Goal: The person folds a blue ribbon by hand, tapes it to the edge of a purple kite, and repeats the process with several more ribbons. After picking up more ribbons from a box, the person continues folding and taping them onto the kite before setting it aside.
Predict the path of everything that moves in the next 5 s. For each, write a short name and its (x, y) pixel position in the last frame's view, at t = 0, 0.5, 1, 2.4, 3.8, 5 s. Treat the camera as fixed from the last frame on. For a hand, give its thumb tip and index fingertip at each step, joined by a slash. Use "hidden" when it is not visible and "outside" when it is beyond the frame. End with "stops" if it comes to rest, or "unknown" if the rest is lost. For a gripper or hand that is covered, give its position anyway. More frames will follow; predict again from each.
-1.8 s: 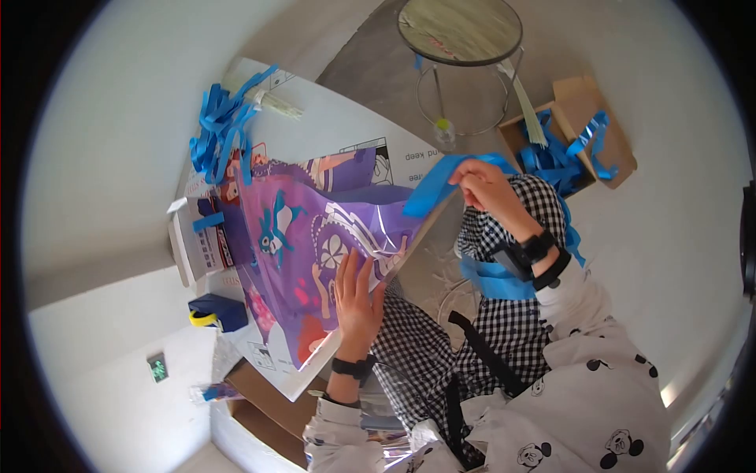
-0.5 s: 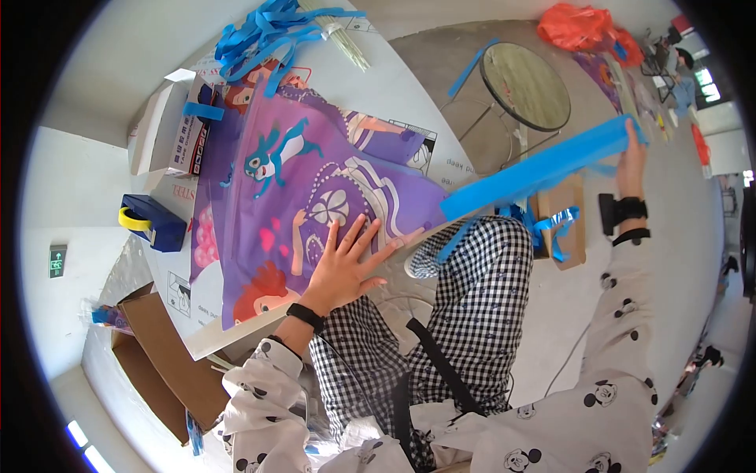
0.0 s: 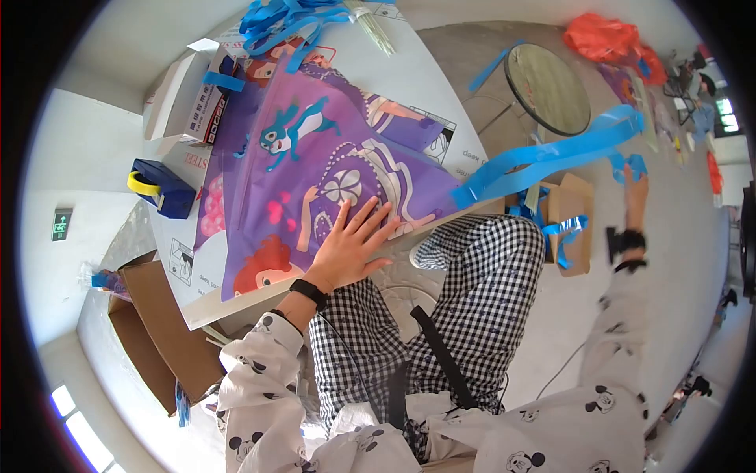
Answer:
purple princess kite: (321, 177) (308, 189) (295, 193) (308, 173) (331, 161) (340, 159)
long blue tail ribbon: (561, 154) (480, 186) (480, 186) (480, 186) (488, 159) (510, 159)
left hand: (390, 263)/(397, 218) (260, 284)/(252, 274) (275, 299)/(265, 281) (326, 256)/(315, 232) (333, 245)/(323, 218) (457, 214)/(471, 184)
right hand: (625, 162)/(638, 165) (382, 262)/(370, 251) (383, 231)/(376, 225) (350, 272)/(343, 245) (514, 135)/(499, 134) (556, 127)/(536, 119)

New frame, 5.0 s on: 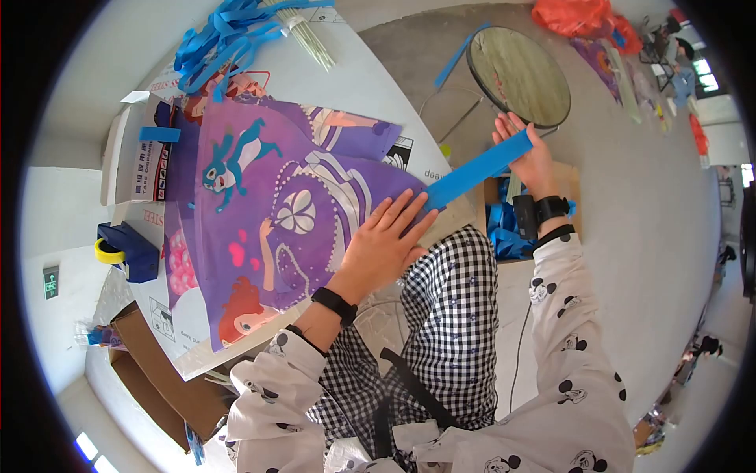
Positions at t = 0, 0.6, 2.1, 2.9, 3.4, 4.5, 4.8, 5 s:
purple princess kite: (281, 207) (281, 206) (271, 214) (248, 233) (240, 236) (248, 229) stops
long blue tail ribbon: (482, 168) (465, 175) (536, 158) (288, 235) (279, 256) (312, 218) (305, 250) (311, 267)
left hand: (422, 247)/(435, 211) (401, 236)/(426, 208) (409, 244)/(418, 209) (284, 346)/(266, 319) (277, 343)/(254, 319) (251, 288)/(260, 288) (248, 294)/(253, 299) (251, 292)/(256, 289)
right hand: (533, 122)/(509, 114) (507, 141)/(485, 136) (653, 95)/(622, 60) (238, 286)/(236, 273) (254, 296)/(246, 290) (246, 262)/(235, 257) (342, 174)/(319, 165) (365, 177)/(342, 168)

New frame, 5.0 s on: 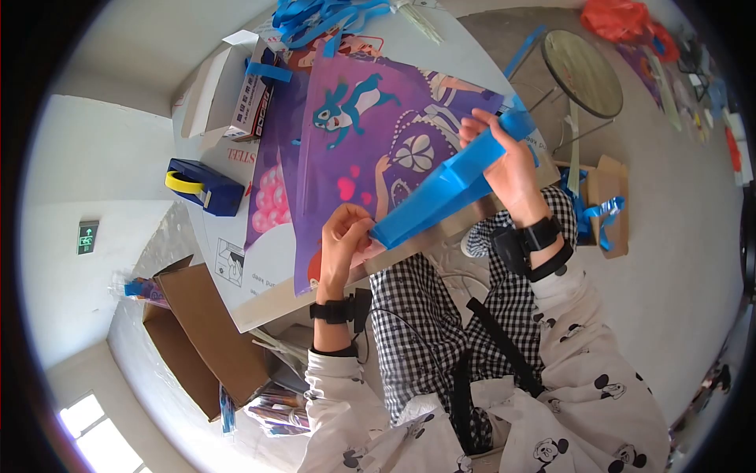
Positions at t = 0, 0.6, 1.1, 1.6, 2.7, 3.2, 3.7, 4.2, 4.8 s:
long blue tail ribbon: (446, 187) (457, 195) (451, 192) (454, 191) (476, 182) (450, 196) (450, 195) (448, 196) (447, 190)
left hand: (365, 219)/(369, 217) (416, 250)/(394, 207) (379, 230)/(368, 203) (436, 245)/(424, 201) (452, 245)/(446, 203) (436, 240)/(419, 209) (438, 237)/(445, 221) (422, 232)/(428, 216) (419, 224)/(421, 210)
right hand: (496, 119)/(473, 114) (493, 146)/(472, 140) (486, 149)/(470, 143) (481, 150)/(465, 147) (530, 130)/(519, 108) (481, 186)/(455, 161) (469, 204)/(455, 162) (472, 208)/(454, 177) (482, 193)/(467, 174)

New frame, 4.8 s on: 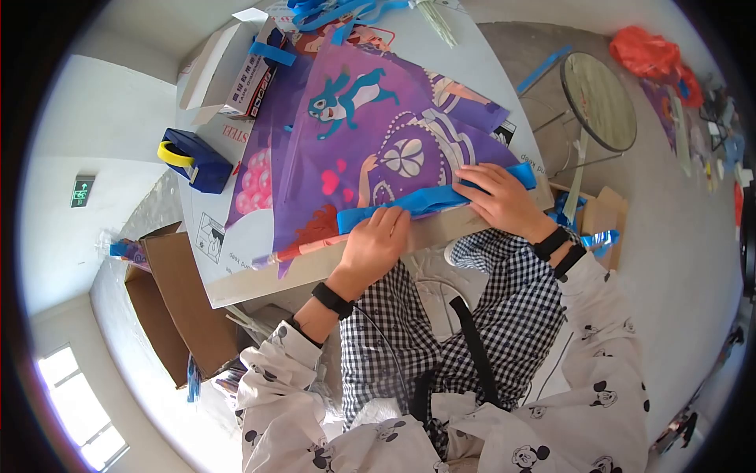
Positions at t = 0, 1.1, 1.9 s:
left hand: (399, 230)/(403, 216) (357, 240)/(359, 225) (351, 239)/(355, 221)
right hand: (470, 207)/(458, 186) (486, 199)/(484, 194) (494, 196)/(489, 191)

